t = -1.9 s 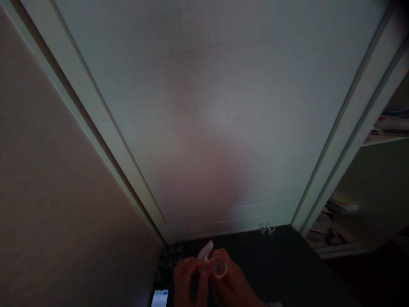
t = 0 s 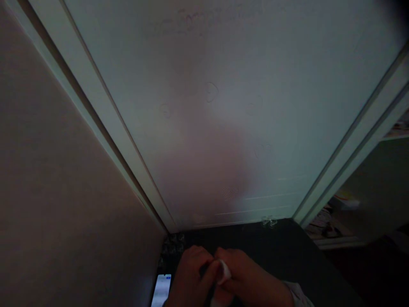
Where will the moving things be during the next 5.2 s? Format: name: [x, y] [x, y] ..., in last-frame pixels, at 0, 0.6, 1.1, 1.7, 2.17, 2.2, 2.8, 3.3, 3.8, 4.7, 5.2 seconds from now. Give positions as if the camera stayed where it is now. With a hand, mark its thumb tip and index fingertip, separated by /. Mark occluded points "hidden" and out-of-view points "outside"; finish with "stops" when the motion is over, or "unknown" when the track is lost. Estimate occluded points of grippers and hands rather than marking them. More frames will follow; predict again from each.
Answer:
pink and white cloth: [223, 275] [220, 302] outside [251, 293] [244, 289] [244, 289] [239, 278] [241, 250] [239, 253] [235, 261] [241, 258]
small clear stemmed shot glass: hidden [207, 282] [230, 294] [242, 281] [241, 292] [241, 292] [238, 280] [218, 250] [226, 246] [223, 252] [228, 258]
left hand: [217, 263]/[218, 277] [201, 272]/[199, 290] [221, 284]/[218, 306] [238, 293]/[242, 301] [230, 291]/[235, 299] [231, 292]/[235, 300] [242, 289]/[241, 276] [223, 260]/[229, 261] [233, 258]/[233, 247] [225, 263]/[224, 261] [224, 266]/[226, 266]
right hand: [219, 280]/[217, 277] [228, 303]/[225, 299] [241, 293]/[238, 294] [246, 263]/[247, 270] [244, 263]/[242, 281] [244, 263]/[242, 280] [242, 265]/[237, 271] [249, 226]/[238, 237] unknown

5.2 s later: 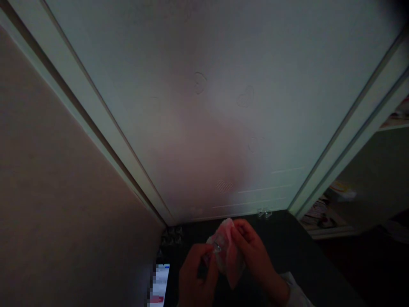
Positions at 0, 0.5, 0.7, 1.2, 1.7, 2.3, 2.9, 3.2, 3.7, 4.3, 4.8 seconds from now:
pink and white cloth: [229, 247] [223, 245] [224, 242] [221, 240] [222, 239] [224, 245] [229, 254] [226, 252] [223, 249] [221, 246] [212, 230]
small clear stemmed shot glass: [218, 247] [218, 248] [217, 248] [217, 256] [217, 254] [218, 249] [218, 245] [218, 250] [219, 247] [214, 243] [211, 240]
left hand: [213, 255]/[216, 255] [217, 255]/[218, 254] [222, 260]/[218, 251] [223, 261]/[222, 254] unknown
right hand: [231, 229]/[229, 231] [222, 237]/[227, 240] [224, 229]/[226, 233] [219, 237]/[223, 231] [222, 231]/[224, 233] [222, 238]/[222, 231] [224, 232]/[223, 230] [219, 240]/[219, 233] [225, 234]/[221, 234] [232, 225]/[225, 224] [229, 230]/[224, 225]

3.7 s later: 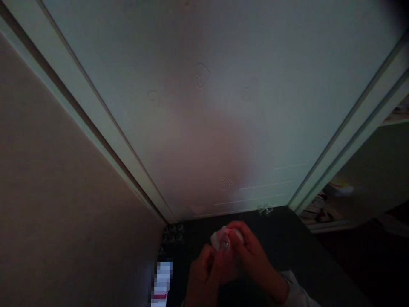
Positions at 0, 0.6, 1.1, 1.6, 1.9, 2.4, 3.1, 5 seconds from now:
pink and white cloth: [228, 247] [225, 243] [216, 228] [220, 232] [221, 233] [229, 229] [212, 235] [212, 235]
small clear stemmed shot glass: [223, 245] [218, 241] [214, 238] [211, 232] [213, 236] [210, 233] [213, 242] [229, 238]
left hand: [222, 249]/[221, 270] [207, 245]/[215, 259] [214, 244]/[218, 249] [214, 244]/[218, 250] [219, 248]/[223, 252] [214, 244]/[220, 255] [221, 248]/[222, 236] [231, 263]/[227, 241]
right hand: [229, 232]/[225, 232] [236, 223]/[228, 222] [234, 228]/[227, 223] [236, 226]/[233, 234] [233, 230]/[229, 231] [232, 218]/[229, 220] [220, 244]/[216, 227] [226, 234]/[225, 232]

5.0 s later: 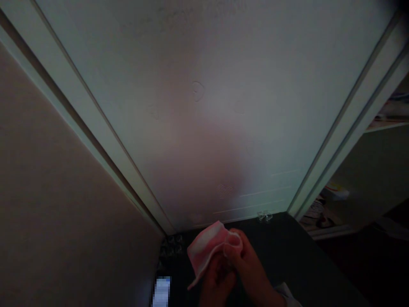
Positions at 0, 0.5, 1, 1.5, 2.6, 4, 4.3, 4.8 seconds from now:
pink and white cloth: [212, 246] [210, 256] [218, 259] [221, 271] [222, 271] [217, 253] [220, 256] [220, 256]
small clear stemmed shot glass: [229, 248] [231, 249] [236, 249] [231, 259] hidden [219, 277] [217, 284] [217, 287]
left hand: [232, 275]/[227, 251] [218, 262]/[233, 272] unknown
right hand: [226, 244]/[225, 242] [225, 249]/[226, 257] [225, 245]/[231, 255] [217, 258]/[226, 267] [213, 281]/[216, 273] [221, 251]/[219, 260] [222, 251]/[222, 262] [222, 250]/[223, 265]

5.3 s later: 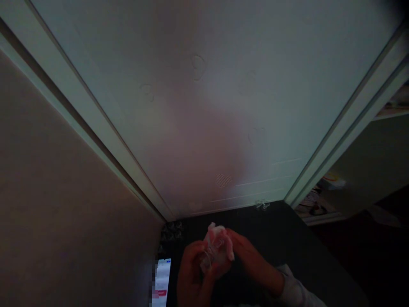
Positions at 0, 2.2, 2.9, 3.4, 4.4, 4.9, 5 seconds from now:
pink and white cloth: [219, 243] hidden hidden [218, 226] [219, 236] [219, 262] [218, 266]
small clear stemmed shot glass: [211, 256] hidden hidden [214, 237] [208, 243] [208, 239] [207, 240]

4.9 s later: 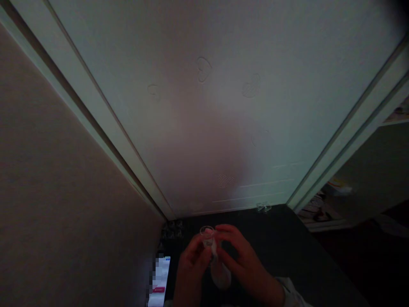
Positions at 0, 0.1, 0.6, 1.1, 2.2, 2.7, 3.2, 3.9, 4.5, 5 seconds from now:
pink and white cloth: [218, 260] [218, 265] [218, 262] [213, 247] [228, 252] [234, 269] [237, 261] stops
small clear stemmed shot glass: [208, 237] [207, 238] [210, 240] [203, 237] [213, 255] [223, 262] [225, 252] [225, 249] [226, 252] [223, 252]
left hand: [210, 246]/[211, 235] [209, 246]/[212, 236] [213, 249]/[214, 238] [206, 241]/[207, 235] [221, 254]/[222, 241] [228, 267]/[228, 259] [217, 254]/[219, 250] [218, 251]/[218, 244] [214, 245]/[220, 249] [215, 250]/[217, 244]
right hand: [220, 250]/[212, 240] [218, 252]/[214, 247] [221, 247]/[216, 246] [219, 248]/[218, 253] [226, 238]/[225, 234] [228, 252]/[226, 255] [231, 244]/[235, 252] [229, 243]/[226, 244] [229, 245]/[227, 249] [231, 245]/[224, 247]

